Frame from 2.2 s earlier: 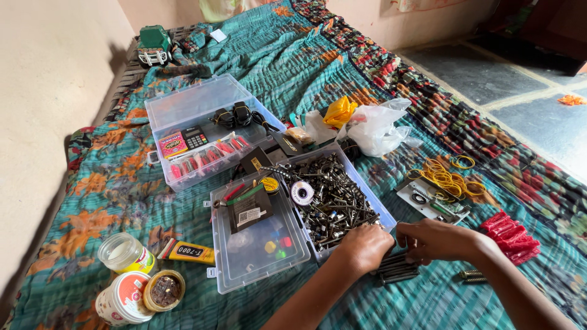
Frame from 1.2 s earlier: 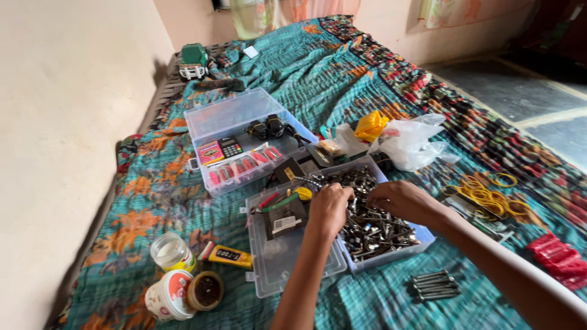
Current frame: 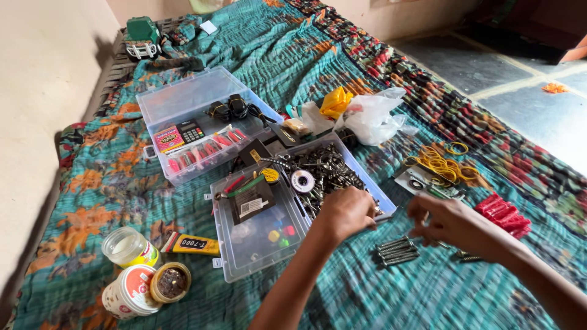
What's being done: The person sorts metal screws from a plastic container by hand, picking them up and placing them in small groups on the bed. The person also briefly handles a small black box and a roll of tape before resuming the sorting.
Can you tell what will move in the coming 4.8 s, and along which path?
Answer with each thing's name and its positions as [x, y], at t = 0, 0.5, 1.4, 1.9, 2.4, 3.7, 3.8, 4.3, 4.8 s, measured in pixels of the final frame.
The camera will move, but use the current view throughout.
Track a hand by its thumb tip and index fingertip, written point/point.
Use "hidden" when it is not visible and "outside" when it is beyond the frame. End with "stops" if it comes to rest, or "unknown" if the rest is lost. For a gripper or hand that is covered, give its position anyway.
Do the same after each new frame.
long metal screw: [420, 223] [409, 271] [404, 278] [401, 282] [406, 264] [398, 266] stops
long metal screw: hidden [382, 232] hidden hidden hidden [389, 244] stops
left hand: [370, 223]/[368, 219] [371, 242]/[365, 230] [383, 277]/[381, 268] [376, 290]/[380, 269] [381, 278]/[382, 261] [363, 235]/[359, 222] [333, 209]/[332, 201] [292, 192]/[303, 183] [311, 192]/[316, 179]
right hand: [407, 231]/[410, 220] [422, 276]/[413, 257] [409, 267]/[407, 246] [420, 269]/[409, 241] [410, 269]/[405, 245] [400, 247]/[403, 227] [386, 234]/[388, 217] [310, 216]/[297, 204] [340, 188]/[336, 182]

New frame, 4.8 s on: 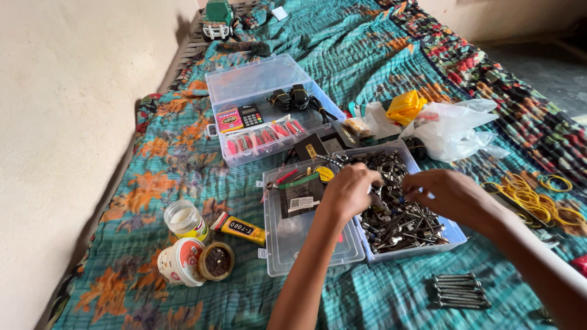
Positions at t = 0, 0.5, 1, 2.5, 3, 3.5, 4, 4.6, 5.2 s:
long metal screw: hidden [447, 246] [475, 249] [452, 270] stops
left hand: [372, 197]/[379, 185] [437, 246]/[444, 242] [472, 265]/[471, 252] [412, 218]/[412, 214] [381, 228]/[390, 221] [367, 192]/[378, 178] [365, 195]/[385, 178] [363, 195]/[374, 188] [376, 202]/[375, 191]
right hand: [407, 200]/[403, 193] [449, 257]/[446, 248] [484, 258]/[472, 245] [456, 244]/[456, 223] [417, 212]/[415, 203] [414, 205]/[406, 184] [397, 246]/[368, 223] [405, 201]/[400, 183] [391, 198]/[392, 183]

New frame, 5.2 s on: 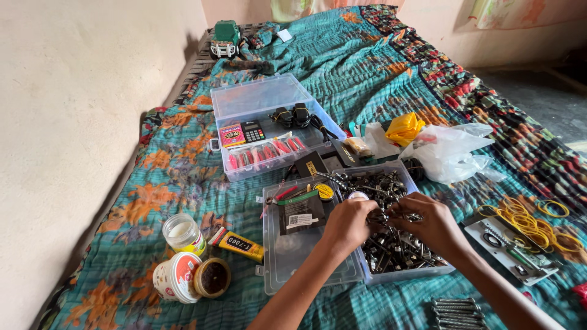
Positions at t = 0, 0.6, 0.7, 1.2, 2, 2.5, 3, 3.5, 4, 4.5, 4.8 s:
long metal screw: hidden [382, 214] [385, 215] [366, 188] [358, 180] [358, 182] [389, 216] [423, 255] [462, 299] stops
long metal screw: hidden hidden hidden hidden hidden [372, 191] [427, 208] [460, 229] [463, 228] [458, 243] [473, 287]
left hand: [377, 225]/[375, 214] [383, 220]/[377, 211] [387, 224]/[381, 212] [359, 199]/[357, 192] [357, 195]/[353, 188] [352, 196]/[350, 187] [415, 258]/[417, 249] [427, 302]/[433, 300] [447, 298]/[444, 300] [440, 296]/[450, 292] [439, 293]/[445, 291]
right hand: [392, 222]/[393, 206] [400, 213]/[401, 206] [397, 214]/[397, 208] [404, 199]/[389, 196] [395, 221]/[393, 214] [376, 194]/[377, 187] [434, 216]/[433, 206] [465, 238]/[458, 228] [468, 238]/[462, 227] [468, 255]/[461, 244] [484, 295]/[481, 287]

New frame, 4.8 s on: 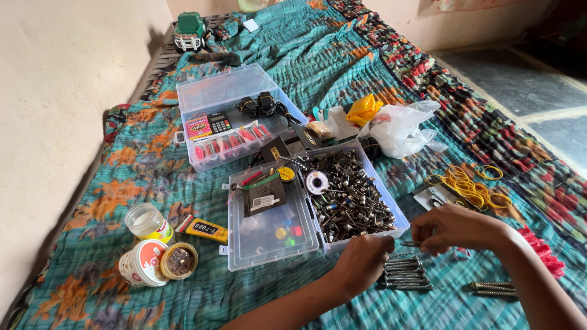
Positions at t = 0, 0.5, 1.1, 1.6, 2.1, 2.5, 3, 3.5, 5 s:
long metal screw: [409, 244] [400, 248] [396, 247] [392, 237] [398, 241] [401, 247] [397, 247] [398, 249] [390, 250]
left hand: [383, 253]/[389, 251] [387, 253]/[387, 255] [382, 256]/[383, 242] [391, 253]/[389, 232] [388, 240]/[390, 230] [379, 253]/[384, 247] [377, 257]/[380, 251] [381, 257]/[387, 249] [319, 196]/[321, 174]
right hand: [417, 250]/[417, 244] [413, 247]/[407, 245] [411, 244]/[402, 245] [397, 237]/[394, 222] [410, 250]/[402, 239] [417, 250]/[403, 242] [414, 251]/[400, 242] [415, 246]/[398, 239] [348, 183]/[344, 175]

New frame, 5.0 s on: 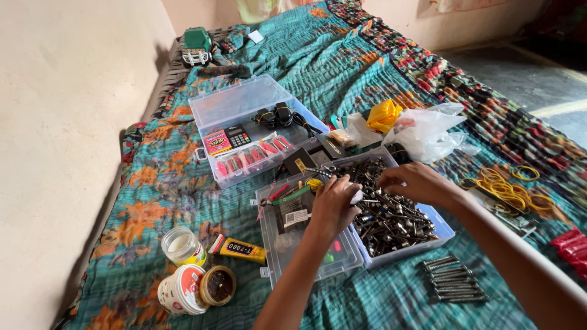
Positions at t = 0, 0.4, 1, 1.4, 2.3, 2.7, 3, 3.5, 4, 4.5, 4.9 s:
white and purple tape-like spool: [355, 195] [327, 180] [318, 204] [306, 207] stops
long metal screw: hidden hidden hidden hidden hidden hidden hidden [342, 178] [367, 167] [389, 189] [419, 189]
long metal screw: hidden hidden hidden hidden hidden hidden hidden hidden hidden [359, 184] [382, 187]
left hand: [358, 209]/[359, 186] [318, 185]/[326, 176] [307, 200]/[327, 188] [337, 193]/[342, 193] [353, 229]/[375, 229] [336, 191]/[348, 180] [338, 187]/[345, 177] [333, 177]/[334, 169] [345, 203]/[345, 203] [356, 185]/[351, 184] [374, 190]/[369, 188]
right hand: [387, 193]/[380, 185] [375, 216]/[369, 205] [351, 190]/[345, 175] [379, 197]/[372, 182] [377, 170]/[372, 166] [371, 193]/[366, 172] [365, 182]/[364, 170] [349, 187]/[347, 179] [370, 163]/[366, 165] [394, 185]/[383, 184] [414, 198]/[404, 193]

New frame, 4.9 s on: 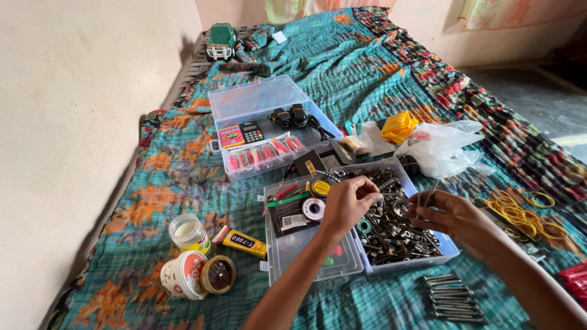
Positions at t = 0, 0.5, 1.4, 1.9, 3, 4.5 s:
long metal screw: [427, 200] [451, 218] [457, 235] [431, 210] [440, 247] [429, 237]
long metal screw: [389, 194] [420, 205] hidden hidden [438, 254] [444, 271]
left hand: [380, 196]/[376, 193] [406, 210]/[414, 202] [421, 272]/[425, 266] [407, 242]/[403, 239] [441, 261]/[435, 258] [426, 239]/[424, 239]
right hand: [420, 209]/[411, 203] [445, 235]/[433, 228] [458, 254]/[465, 256] [433, 221]/[432, 216] [450, 256]/[450, 258] [433, 244]/[427, 239]

